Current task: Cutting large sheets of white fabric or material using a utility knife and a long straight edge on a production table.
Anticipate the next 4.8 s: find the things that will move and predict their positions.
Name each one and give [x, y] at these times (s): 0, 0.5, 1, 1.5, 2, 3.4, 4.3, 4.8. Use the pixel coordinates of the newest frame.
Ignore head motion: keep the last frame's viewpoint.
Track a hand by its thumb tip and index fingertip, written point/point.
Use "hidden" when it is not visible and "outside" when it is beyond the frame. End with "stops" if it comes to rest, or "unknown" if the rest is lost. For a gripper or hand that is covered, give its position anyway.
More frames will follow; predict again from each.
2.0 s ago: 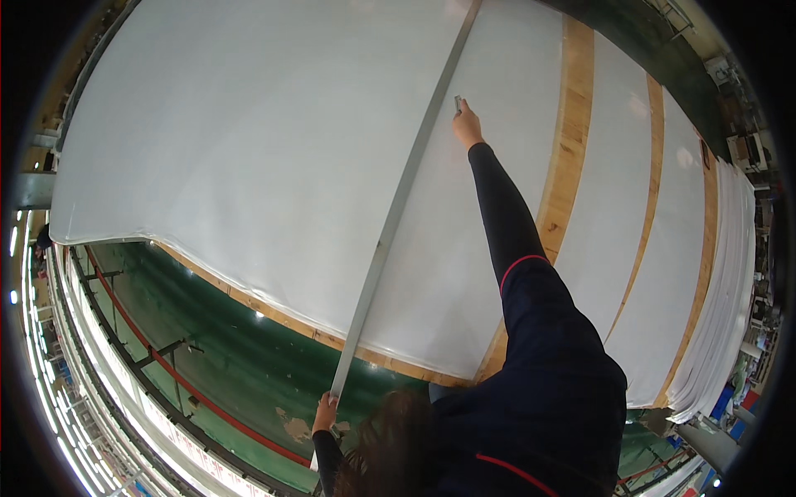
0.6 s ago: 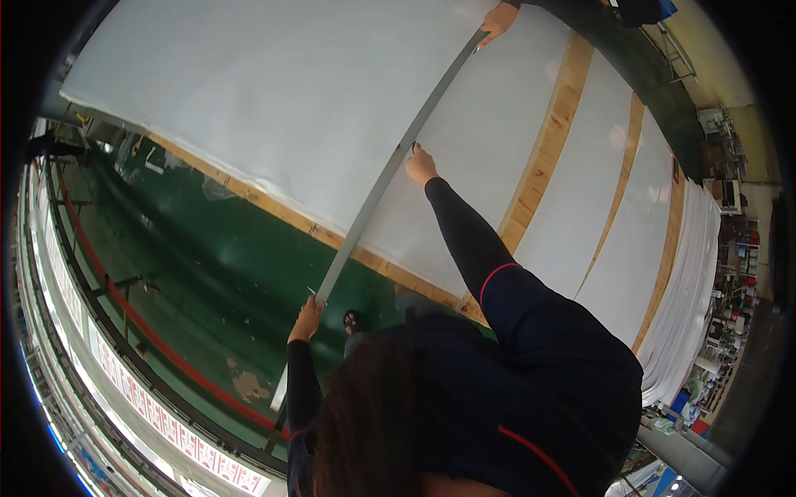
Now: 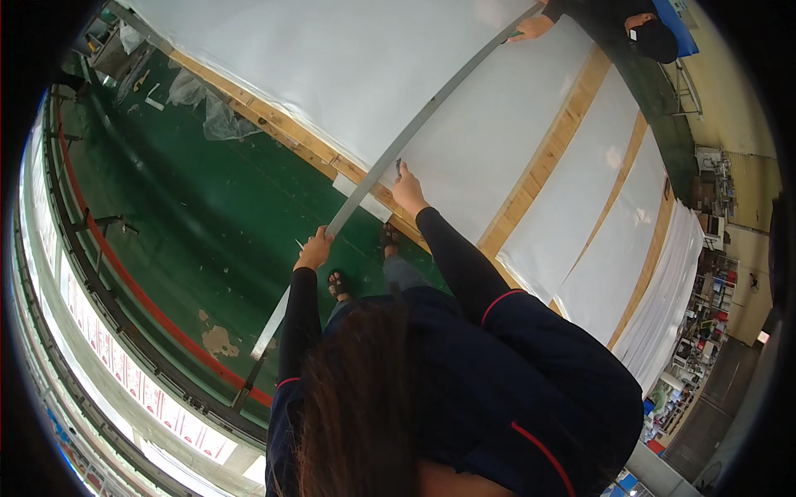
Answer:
long metal straight edge: [391, 153] [388, 153] [397, 140] [404, 128] [386, 136] [376, 132] [404, 133] [399, 141]
utility knife: [399, 168] [383, 191] [436, 201] [494, 228] [499, 223] [498, 210] [384, 179] [385, 176]
left hand: [332, 235]/[326, 227] [331, 232]/[325, 224] [328, 231]/[321, 224] [325, 232]/[317, 223] [321, 235]/[316, 216] [327, 223]/[308, 219] [337, 221]/[327, 219] [339, 221]/[330, 219]
right hand: [397, 179]/[405, 161] [383, 204]/[389, 185] [439, 215]/[440, 212] [491, 231]/[488, 235] [499, 222]/[490, 227] [499, 220]/[494, 224] [397, 172]/[387, 172] [400, 169]/[391, 169]

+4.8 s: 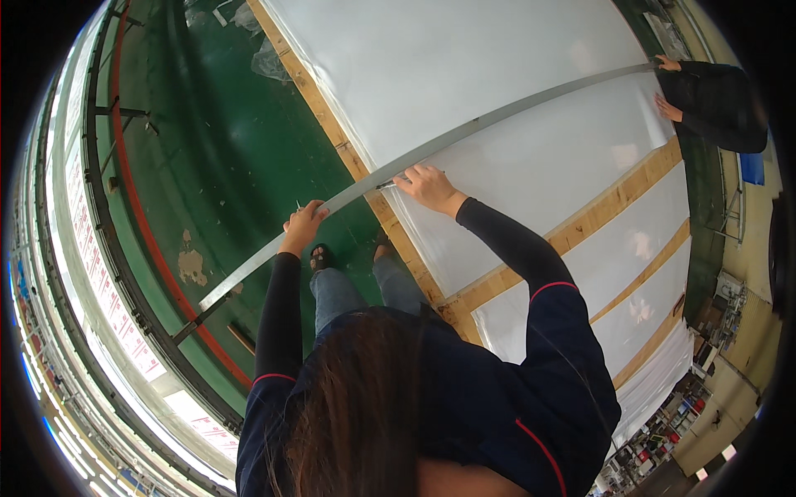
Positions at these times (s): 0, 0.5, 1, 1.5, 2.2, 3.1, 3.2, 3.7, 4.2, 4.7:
utility knife: [391, 184] [405, 176] [432, 159] [460, 145] [491, 132] [390, 183] [392, 183] [391, 183] [424, 163] [444, 152]
right hand: [410, 183]/[400, 178] [428, 178]/[416, 172] [457, 162]/[444, 154] [486, 149]/[472, 141] [513, 135]/[501, 126] [412, 181]/[403, 178] [411, 183]/[405, 180] [411, 180]/[412, 179] [446, 160]/[446, 160] [468, 150]/[468, 149]

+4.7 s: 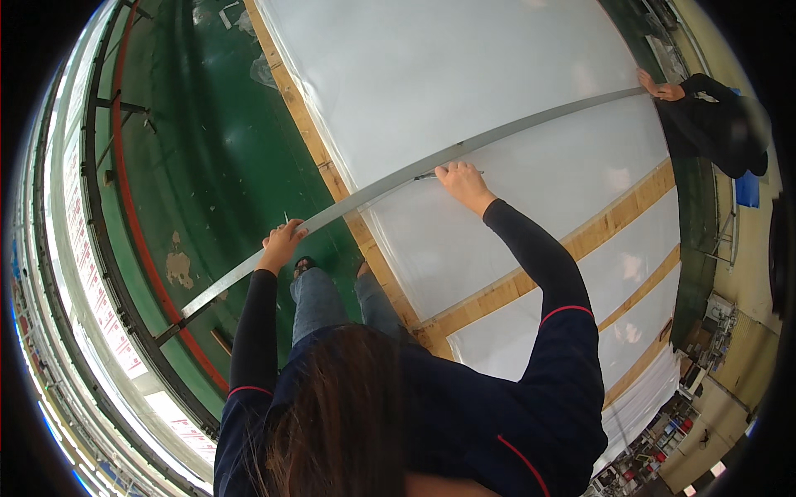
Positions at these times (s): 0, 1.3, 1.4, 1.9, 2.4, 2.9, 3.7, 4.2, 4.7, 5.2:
long metal straight edge: [415, 169] [431, 160] [431, 159] [426, 164] [435, 166] [399, 127] [408, 129] stops
utility knife: [427, 175] [474, 244] [479, 256] [513, 294] [489, 276] [387, 226] [435, 231] [442, 245] [464, 231] [457, 158]
white fabric panel: [541, 176] [551, 219] [554, 239] [578, 276] [522, 226] stops
left hand: [305, 232]/[300, 223] [305, 228]/[301, 221] [303, 228]/[298, 217] [377, 239]/[380, 217] [354, 218]/[356, 196] [323, 180]/[322, 156] [372, 198]/[372, 193] [426, 173]/[425, 168] [431, 183]/[429, 176] [422, 189]/[422, 185]
right hand: [450, 174]/[450, 173] [472, 252]/[477, 254] [481, 265]/[485, 268] [511, 300]/[511, 302] [483, 282]/[478, 281] [389, 235]/[392, 240] [430, 236]/[421, 245] [440, 249]/[429, 257] [462, 237]/[451, 242] [472, 159]/[467, 153]

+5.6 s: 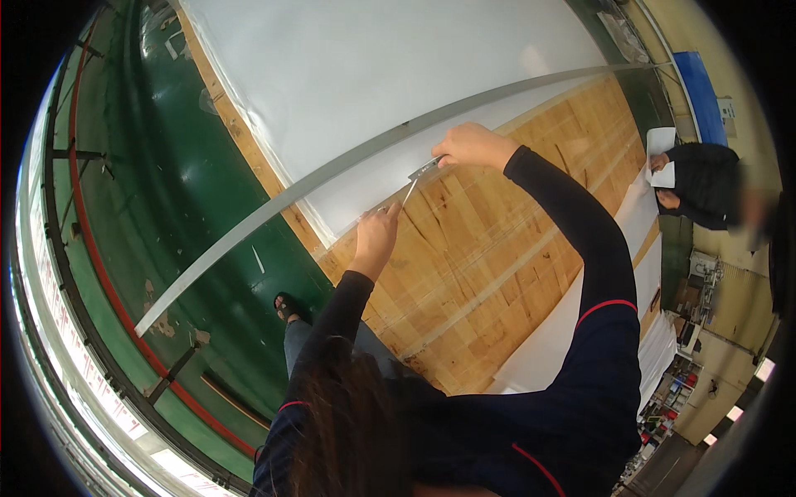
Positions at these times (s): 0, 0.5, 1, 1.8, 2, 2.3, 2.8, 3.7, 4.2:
utility knife: [425, 169] [426, 163] [424, 163] [442, 156] [460, 162] [429, 168] [411, 200] [409, 160] [377, 219]
thin white fabric strip: [405, 198] [405, 198] [406, 197] [403, 207] [399, 227] [395, 226] [392, 230] [395, 226] [355, 250]
left hand: [394, 216]/[397, 208] [395, 215]/[397, 209] [392, 220]/[398, 209] [387, 226]/[392, 218] [386, 235]/[390, 230] [385, 237]/[388, 233] [388, 240]/[390, 232] [382, 223]/[383, 206] [352, 245]/[353, 240]
right hand: [442, 163]/[446, 155] [440, 160]/[445, 149] [437, 160]/[440, 153] [453, 154]/[457, 148] [472, 159]/[475, 152] [443, 180]/[446, 174] [419, 219]/[414, 222] [420, 179]/[415, 180] [395, 238]/[393, 233]

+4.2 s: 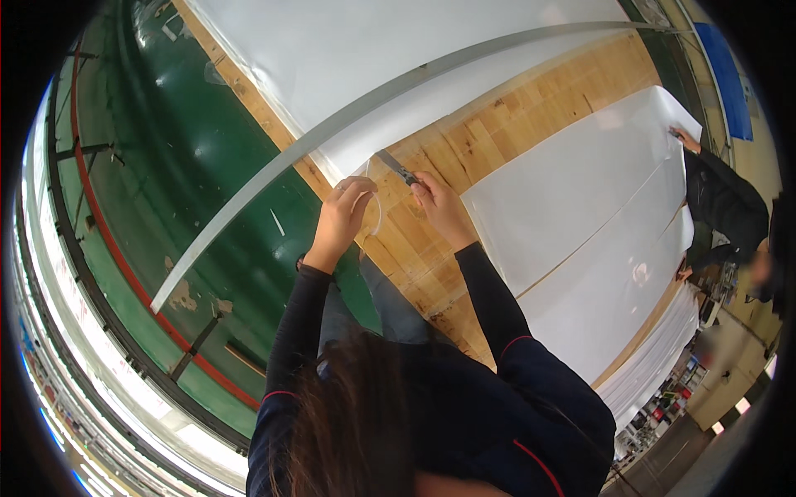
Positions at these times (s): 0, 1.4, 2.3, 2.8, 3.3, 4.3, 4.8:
utility knife: [398, 168] [361, 168] [359, 180] [344, 181] [420, 216] [453, 386] [471, 420]
thin white fabric strip: [374, 199] [322, 220] [309, 249] [287, 262] [275, 276] hidden hidden
left hand: [371, 194]/[372, 188] [326, 239]/[320, 231] [303, 266]/[304, 261] [290, 281]/[276, 280] [255, 289]/[257, 290] [296, 262]/[298, 263] [419, 329]/[422, 321]
right hand: [418, 187]/[415, 182] [382, 184]/[380, 173] [379, 186]/[375, 175] [363, 196]/[359, 186] [429, 230]/[424, 242] [446, 397]/[453, 383] [470, 422]/[476, 414]

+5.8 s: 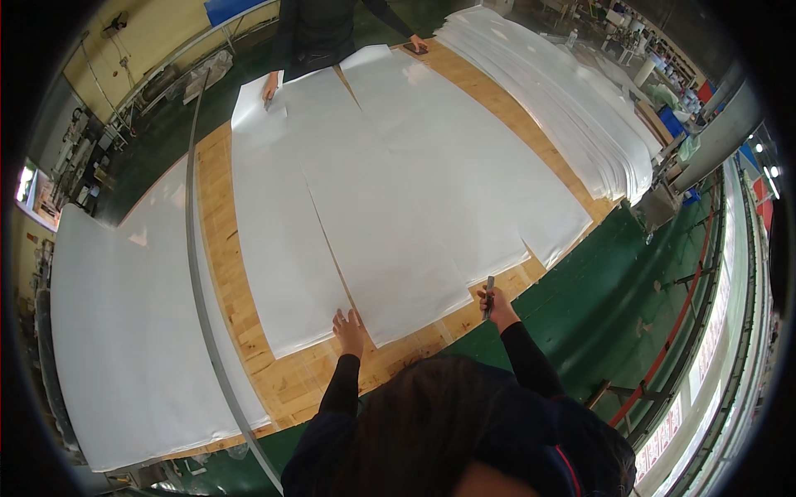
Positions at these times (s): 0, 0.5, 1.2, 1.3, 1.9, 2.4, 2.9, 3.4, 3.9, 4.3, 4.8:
utility knife: [490, 293] [487, 294] [479, 283] [476, 283] [474, 289] [475, 289] [475, 290] [470, 289] [475, 290] [477, 277] [481, 275]
white fabric panel: [276, 224] [281, 215] [260, 198] [255, 189] [324, 187] [309, 226] [286, 242] [272, 231] [344, 224] [335, 217] [339, 207]
left hand: [358, 323]/[350, 307] [344, 315]/[340, 300] [253, 292]/[250, 290] [235, 290]/[232, 289] [385, 266]/[383, 242] [310, 292]/[302, 289] [271, 326]/[270, 319] [273, 315]/[271, 304] [451, 312]/[452, 295] [379, 324]/[367, 309] [366, 303]/[354, 303]
right hand: [489, 289]/[485, 285] [483, 289]/[479, 290] [468, 285]/[471, 287] [466, 287]/[469, 288] [465, 292]/[467, 294] [465, 293]/[468, 296] [465, 294]/[467, 297] [463, 294]/[465, 296] [469, 294]/[471, 297] [470, 278]/[470, 285] [470, 279]/[470, 278]

